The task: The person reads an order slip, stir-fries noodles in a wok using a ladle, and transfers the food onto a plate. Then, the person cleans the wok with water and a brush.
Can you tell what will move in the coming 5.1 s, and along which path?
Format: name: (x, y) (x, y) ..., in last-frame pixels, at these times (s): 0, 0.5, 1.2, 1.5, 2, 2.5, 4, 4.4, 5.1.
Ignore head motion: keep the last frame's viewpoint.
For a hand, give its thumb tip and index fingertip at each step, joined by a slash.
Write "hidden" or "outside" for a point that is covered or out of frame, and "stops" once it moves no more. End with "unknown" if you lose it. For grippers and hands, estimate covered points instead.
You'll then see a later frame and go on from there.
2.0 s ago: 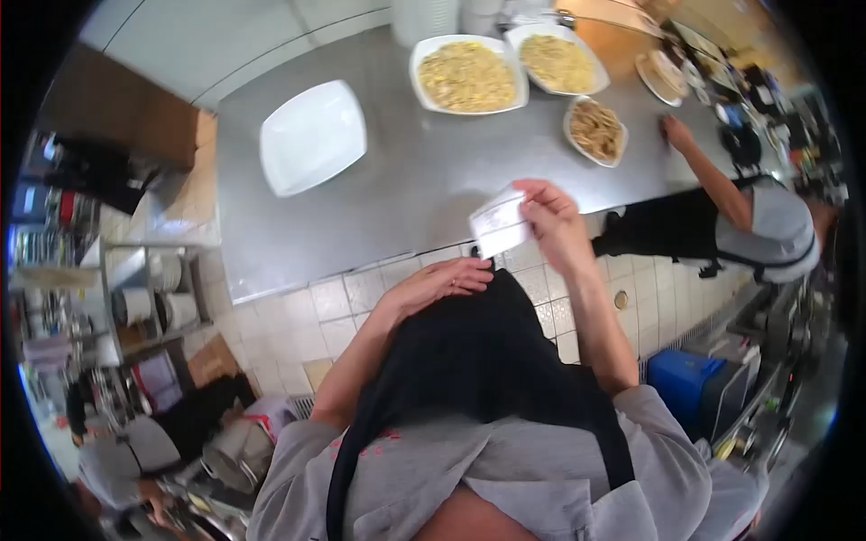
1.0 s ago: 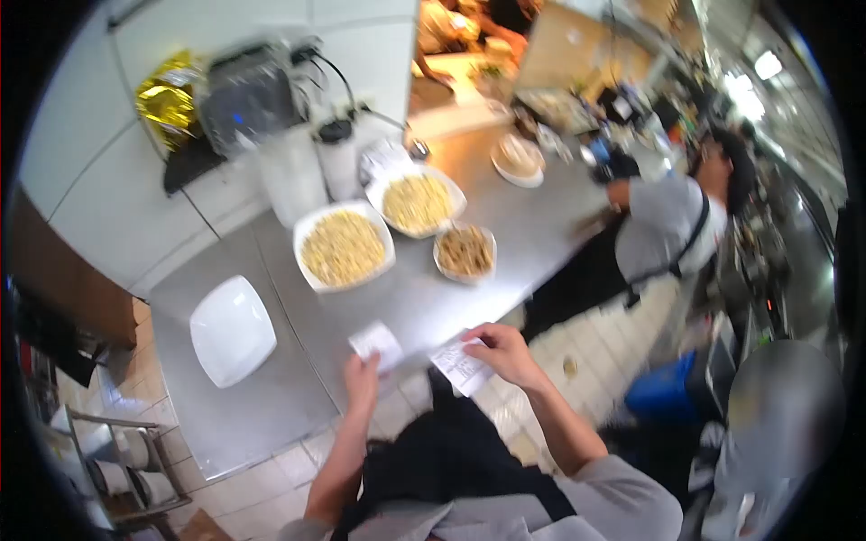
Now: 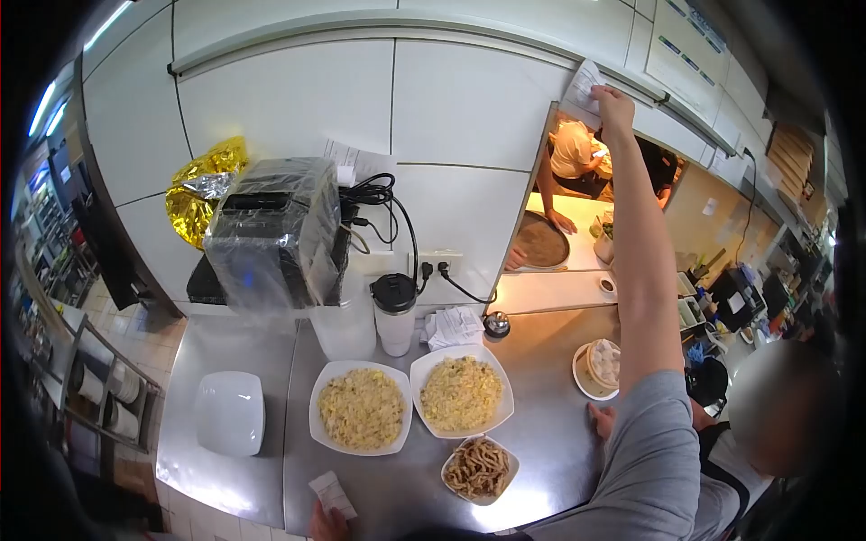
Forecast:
white order slip: (332, 495) (331, 495) outside outside outside hidden (775, 482) (792, 444) (804, 383)
left hand: (337, 510)/(320, 503) (336, 510)/(320, 499) outside outside outside outside (772, 482)/(770, 485) (790, 442)/(790, 444) (801, 387)/(802, 386)
right hand: (591, 93)/(590, 90) (595, 83)/(610, 80) outside outside unknown

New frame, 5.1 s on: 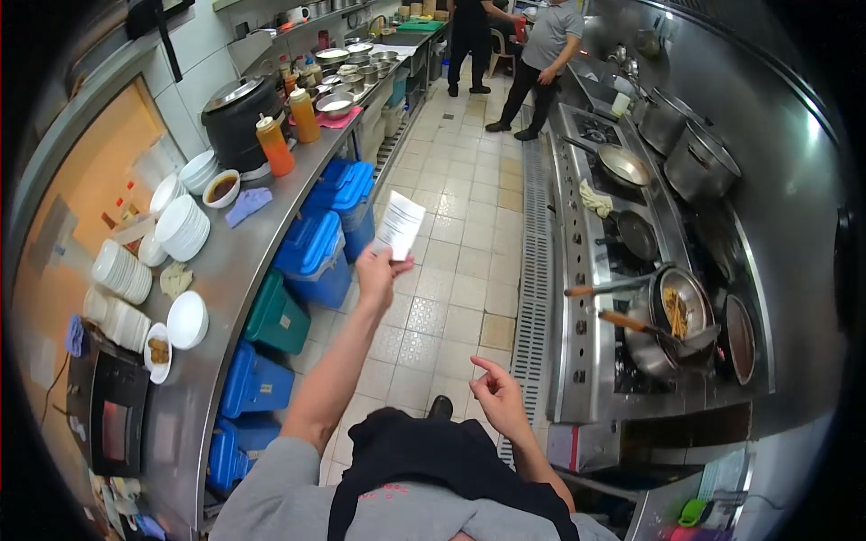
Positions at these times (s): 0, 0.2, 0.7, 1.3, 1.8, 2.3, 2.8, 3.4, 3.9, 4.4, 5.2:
white order slip: (399, 225) (386, 147) (399, 95) (421, 65) hidden hidden hidden hidden hidden hidden hidden
left hand: (391, 250)/(396, 240) (382, 164)/(386, 158) (398, 103)/(399, 100) (420, 74)/(423, 72) (451, 43)/(452, 42) (461, 92)/(459, 95) (416, 174)/(413, 173) (403, 202)/(400, 202) (428, 223)/(425, 222) (496, 254)/(493, 253) (489, 372)/(487, 368)
right hand: (473, 383)/(473, 360) (493, 319)/(493, 299) (501, 363)/(500, 368) (500, 300)/(502, 302) (470, 298)/(465, 301) (451, 245)/(454, 253) (370, 284)/(371, 290) (359, 344)/(360, 347) (375, 344)/(376, 349) (374, 362)/(374, 366) (345, 476)/(348, 482)

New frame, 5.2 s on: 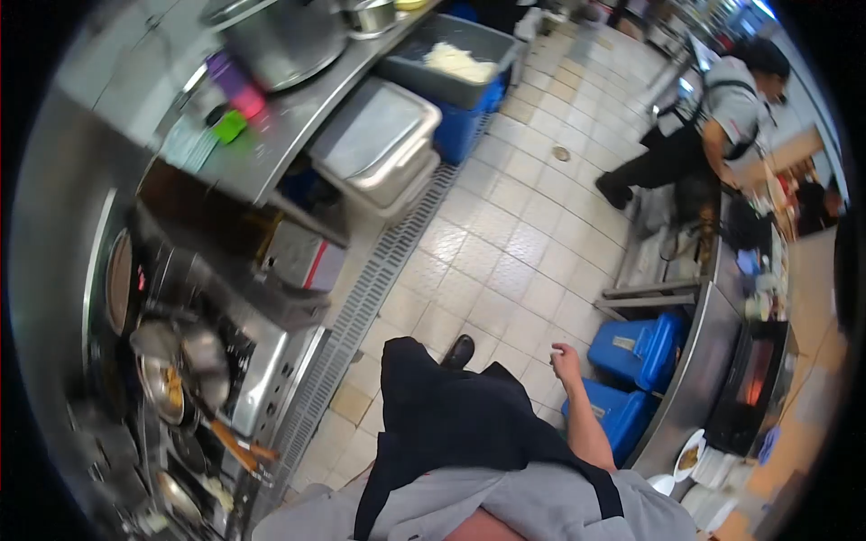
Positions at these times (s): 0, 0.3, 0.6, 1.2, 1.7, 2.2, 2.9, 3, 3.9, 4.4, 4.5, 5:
left hand: (377, 414)/(377, 417) (401, 354)/(400, 356) (431, 275)/(429, 279) (498, 151)/(499, 156) (540, 112)/(535, 116) (551, 84)/(547, 87) (600, 42)/(597, 44) (594, 43)/(588, 43) (606, 12)/(604, 14) (612, 10)/(611, 11) (615, 7)/(613, 9) (610, 3)/(609, 4)
right hand: (554, 356)/(552, 346) (564, 330)/(564, 322) (589, 347)/(584, 351) (592, 251)/(591, 257) (639, 125)/(638, 124) (653, 87)/(652, 89) (645, 110)/(643, 114) (651, 101)/(651, 106) (661, 61)/(661, 63) (649, 18)/(650, 19) (641, 0)/(642, 3) outside

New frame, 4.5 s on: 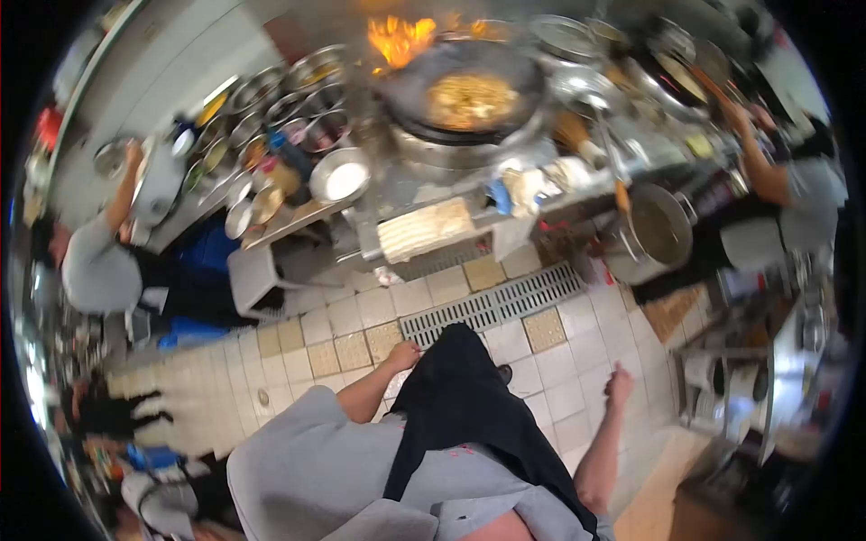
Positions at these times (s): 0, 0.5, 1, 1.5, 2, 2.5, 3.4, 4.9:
long metal ladle with wooden handle: (609, 151) (603, 138) (606, 123) (524, 91) (536, 108) (556, 134) (553, 120) (495, 136)
crumpled cream cloth: (522, 187) (522, 187) (522, 187) (523, 178) (515, 198) (490, 142) (497, 165) (473, 138)
large black wok: (463, 92) (463, 92) (463, 92) (463, 92) (463, 92) (470, 91) (485, 107) (482, 84)
stir-fried noodles: (471, 101) (471, 101) (471, 101) (471, 101) (483, 104) (480, 104) (480, 78) (457, 91)
left hand: (421, 354)/(419, 353) (437, 334)/(437, 334) (464, 321)/(456, 316) (539, 183)/(519, 160) (523, 181)/(512, 179) (478, 119)/(491, 126) (490, 148)/(494, 147) (478, 125)/(479, 129)
right hand: (619, 365)/(611, 373) (616, 191)/(617, 198) (614, 177)/(611, 175) (548, 105)/(540, 102) (604, 130)/(591, 110) (596, 158)/(584, 143) (619, 136)/(602, 120) (667, 181)/(668, 186)

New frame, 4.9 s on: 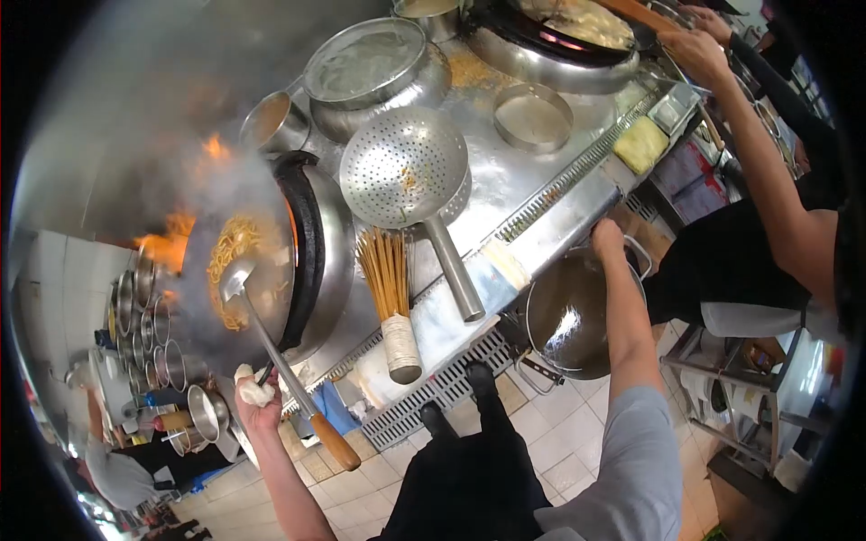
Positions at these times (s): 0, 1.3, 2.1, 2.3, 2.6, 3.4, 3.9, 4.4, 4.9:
long metal ladle with wooden handle: (277, 358) (262, 318) (271, 376) (257, 334) (273, 404) (254, 271) (261, 344) (291, 385) (268, 319)
crumpled cream cloth: (252, 387) (297, 406) (270, 385) (300, 421) (279, 363) (323, 410) stops
large black wok: (241, 275) (244, 309) (239, 311) (239, 325) (241, 283) (232, 279) stops
stir-fried noodles: (241, 268) (207, 327) (197, 349) (170, 316) (197, 347) (194, 346) (205, 362) (190, 352) (234, 301)
left hand: (246, 372)/(254, 368) (278, 412)/(277, 403) (247, 396)/(248, 390) (273, 429)/(269, 413) (252, 363)/(254, 365) (321, 447)/(283, 421) (352, 507)/(335, 498) (395, 515)/(391, 514) outside/(416, 538)
right hand: (595, 224)/(600, 227) (306, 417)/(286, 384) (288, 477)/(283, 432) (306, 443)/(286, 398) (343, 515)/(321, 468) (247, 357)/(250, 319) (364, 429)/(309, 394) (419, 489)/(363, 438) (297, 415)/(293, 377)

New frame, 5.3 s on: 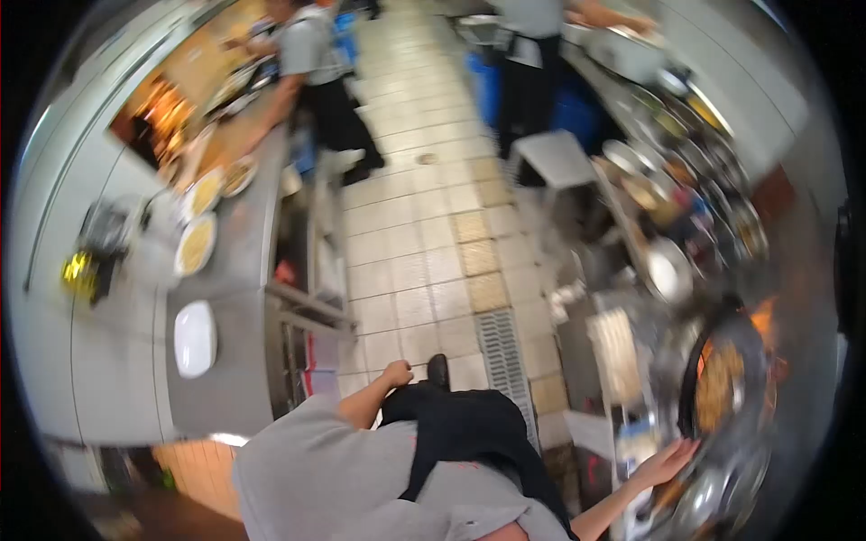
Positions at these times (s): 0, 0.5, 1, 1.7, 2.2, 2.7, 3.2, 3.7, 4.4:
handful of green scallion pieces: hidden hidden hidden hidden hidden (650, 103) (649, 96) (654, 96) (659, 78)
left hand: (410, 374)/(408, 370) (374, 341)/(372, 342) (399, 261)/(395, 263) (616, 103)/(620, 97) (650, 108)/(652, 101) (650, 90)/(652, 92) (651, 87)/(653, 87) (651, 88)/(654, 88) (657, 69)/(657, 68)
right hand: (681, 442)/(698, 440) (514, 370)/(510, 378) (535, 267)/(529, 280) (478, 372)/(475, 373) (527, 261)/(522, 266) (485, 276)/(481, 280) (509, 241)/(505, 248) (498, 247)/(494, 254) (479, 268)/(474, 273)

